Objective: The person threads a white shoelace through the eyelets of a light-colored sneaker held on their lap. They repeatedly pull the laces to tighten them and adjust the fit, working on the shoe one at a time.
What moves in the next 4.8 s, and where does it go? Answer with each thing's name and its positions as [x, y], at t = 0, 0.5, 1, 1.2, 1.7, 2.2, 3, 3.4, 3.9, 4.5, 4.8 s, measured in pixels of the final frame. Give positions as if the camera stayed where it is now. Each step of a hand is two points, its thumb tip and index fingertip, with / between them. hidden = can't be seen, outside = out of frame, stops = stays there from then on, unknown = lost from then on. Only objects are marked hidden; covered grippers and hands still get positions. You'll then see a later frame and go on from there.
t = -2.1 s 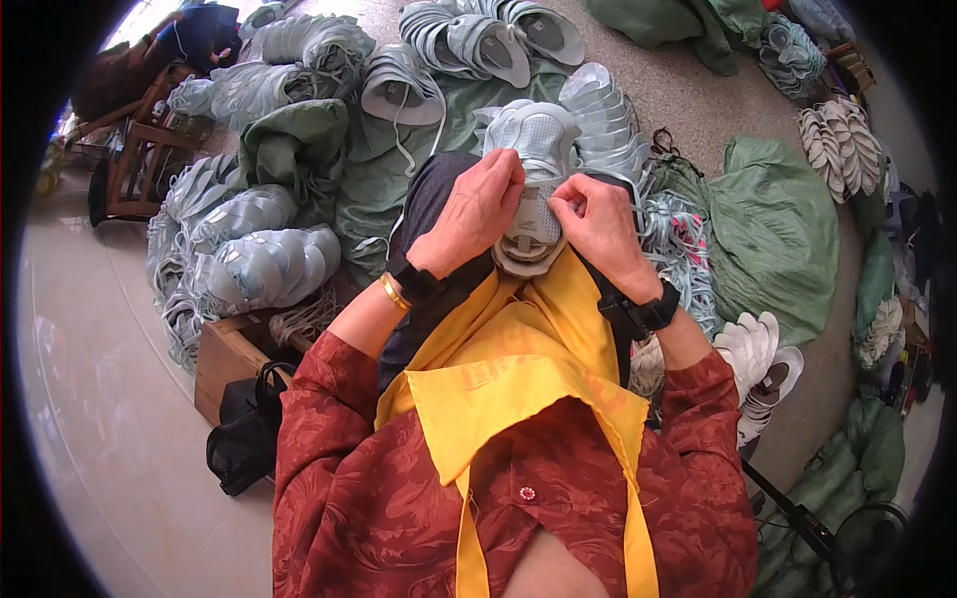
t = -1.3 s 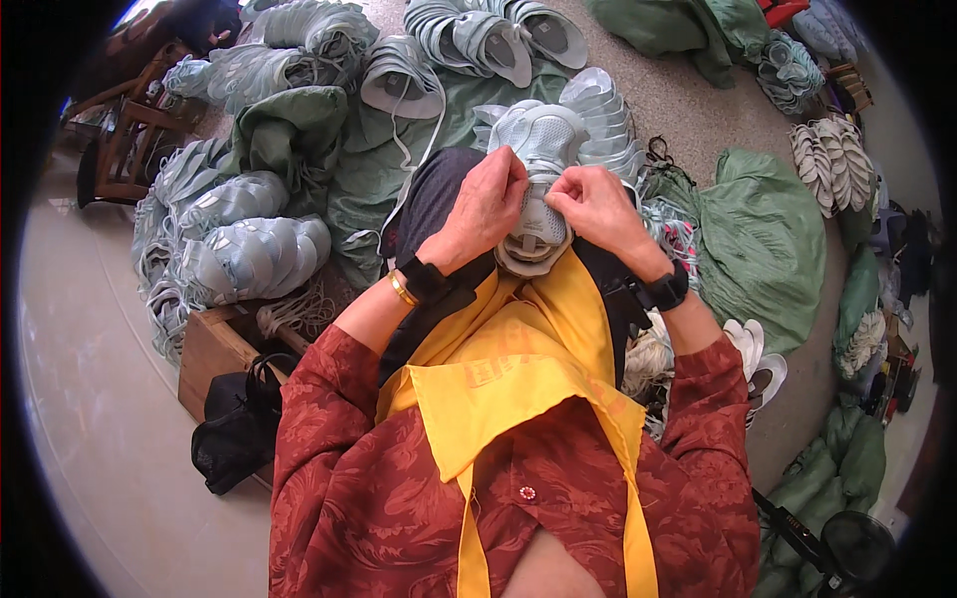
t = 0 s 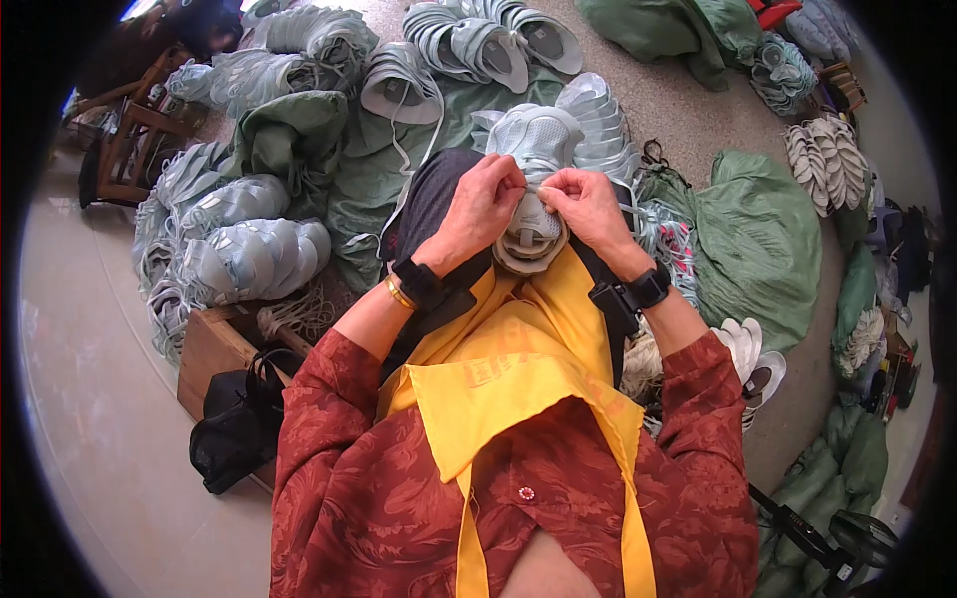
white shoelace: [532, 182] [530, 182] [519, 185] [500, 183] [507, 187] [533, 180] [529, 174] [507, 186] [531, 192] [531, 183] [532, 180]
left hand: [518, 189]/[519, 182] [511, 188]/[509, 184] [418, 157]/[413, 160] [312, 162]/[309, 152] [306, 180]/[306, 172] [513, 185]/[517, 171] [450, 124]/[437, 130] [413, 140]/[388, 145] [523, 216]/[521, 207] [509, 195]/[500, 193] [514, 192]/[508, 187]
right hand: [540, 192]/[539, 195] [543, 193]/[546, 197] [570, 193]/[573, 193] [580, 197]/[582, 194] [557, 180]/[563, 173] [554, 188]/[560, 180] [645, 233]/[637, 225] [582, 225]/[575, 220] [538, 213]/[545, 209] [529, 242]/[526, 237] [535, 237]/[530, 232]

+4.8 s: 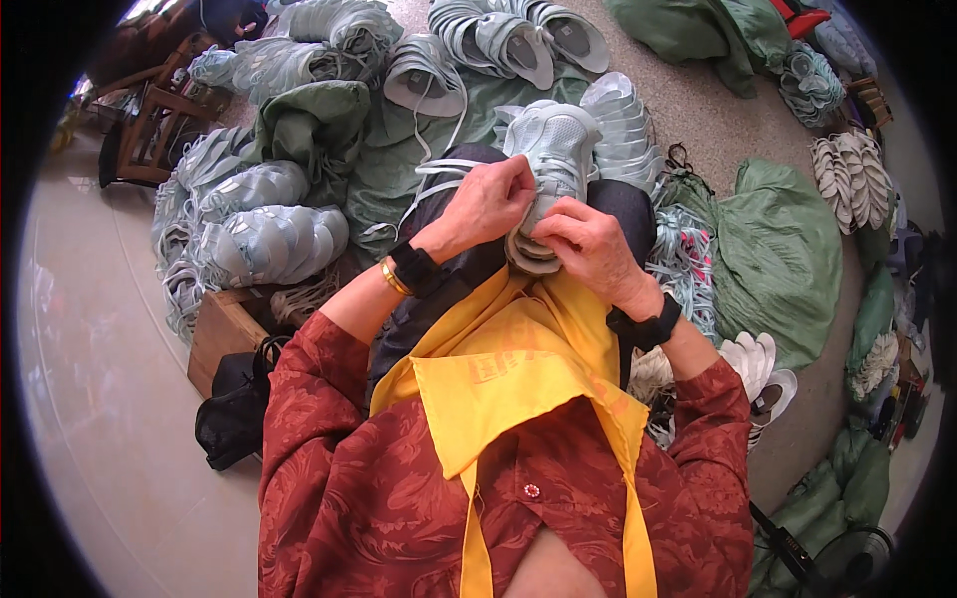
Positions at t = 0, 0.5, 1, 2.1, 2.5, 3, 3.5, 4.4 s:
left hand: [529, 191]/[523, 185] [534, 194]/[530, 193] [532, 190]/[537, 189] [529, 191]/[529, 181] [513, 192]/[518, 181] [506, 177]/[502, 169] [504, 180]/[504, 169] [490, 166]/[490, 158]
right hand: [548, 237]/[542, 233] [569, 195]/[573, 189] [570, 193]/[568, 187] [594, 184]/[596, 190] [576, 197]/[579, 190] [576, 200]/[576, 184] [581, 196]/[584, 184] [592, 207]/[596, 204]

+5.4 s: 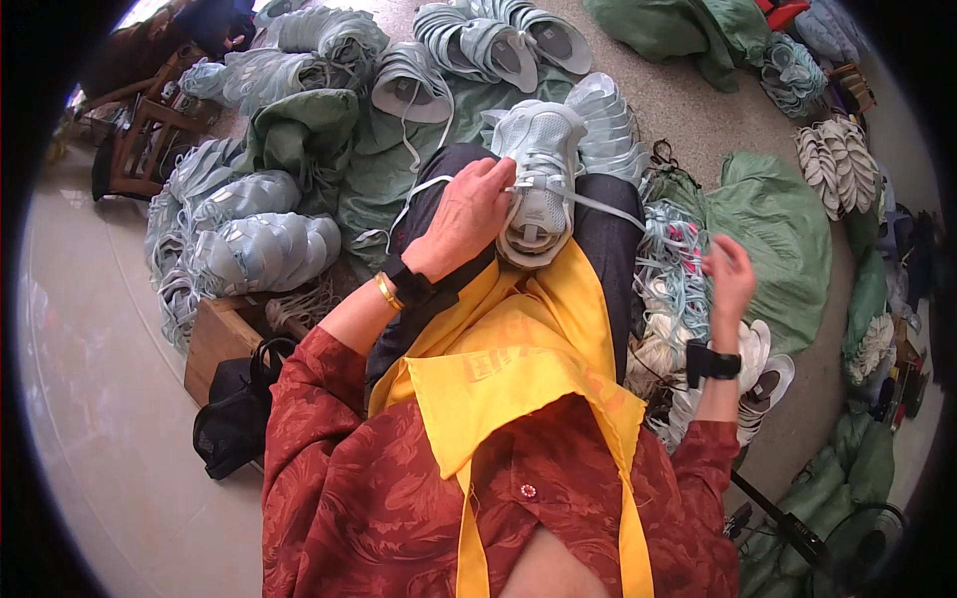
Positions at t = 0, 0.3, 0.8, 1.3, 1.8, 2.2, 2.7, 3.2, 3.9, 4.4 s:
left hand: [505, 191]/[504, 181] [491, 181]/[486, 177] [478, 188]/[470, 183] [411, 190]/[405, 184] [307, 184]/[299, 182] [272, 185]/[265, 183] [257, 183]/[253, 182] [334, 81]/[332, 80] [494, 198]/[487, 194] [494, 185]/[487, 185]
right hand: [717, 247]/[719, 238] [586, 210]/[586, 192] [600, 202]/[601, 194] [670, 221]/[667, 213] [717, 259]/[714, 252] [729, 259]/[725, 249] [732, 270]/[729, 265] [719, 215]/[714, 221] [585, 197]/[578, 193] [581, 196]/[579, 190]

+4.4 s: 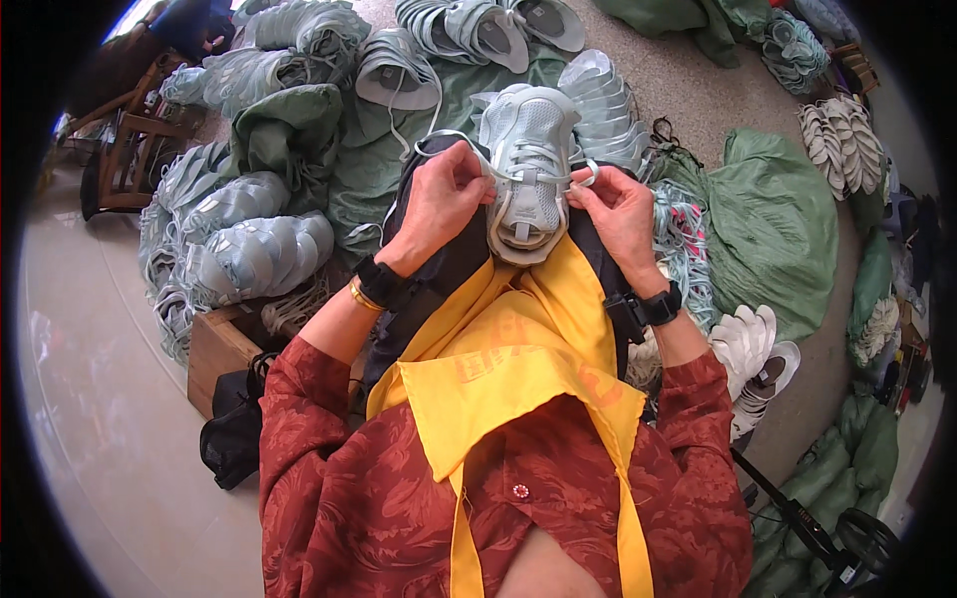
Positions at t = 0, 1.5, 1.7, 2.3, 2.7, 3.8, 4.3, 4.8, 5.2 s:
white shoelace: [529, 173] [533, 170] [534, 169] [530, 166] [533, 163] [525, 161] [528, 168] [516, 158] [521, 167]
left hand: [481, 178]/[474, 179] [495, 182]/[490, 180] [497, 182]/[491, 178] [496, 183]/[485, 177] [499, 187]/[488, 179] [486, 189]/[486, 174] [497, 188]/[489, 175] [493, 182]/[491, 169] [492, 182]/[490, 170]
right hand: [576, 186]/[573, 179] [574, 192]/[574, 181] [574, 191]/[576, 180] [561, 206]/[575, 192] [562, 197]/[570, 190] [549, 196]/[551, 192] [543, 208]/[550, 203] [513, 183]/[520, 177] [537, 186]/[544, 186]

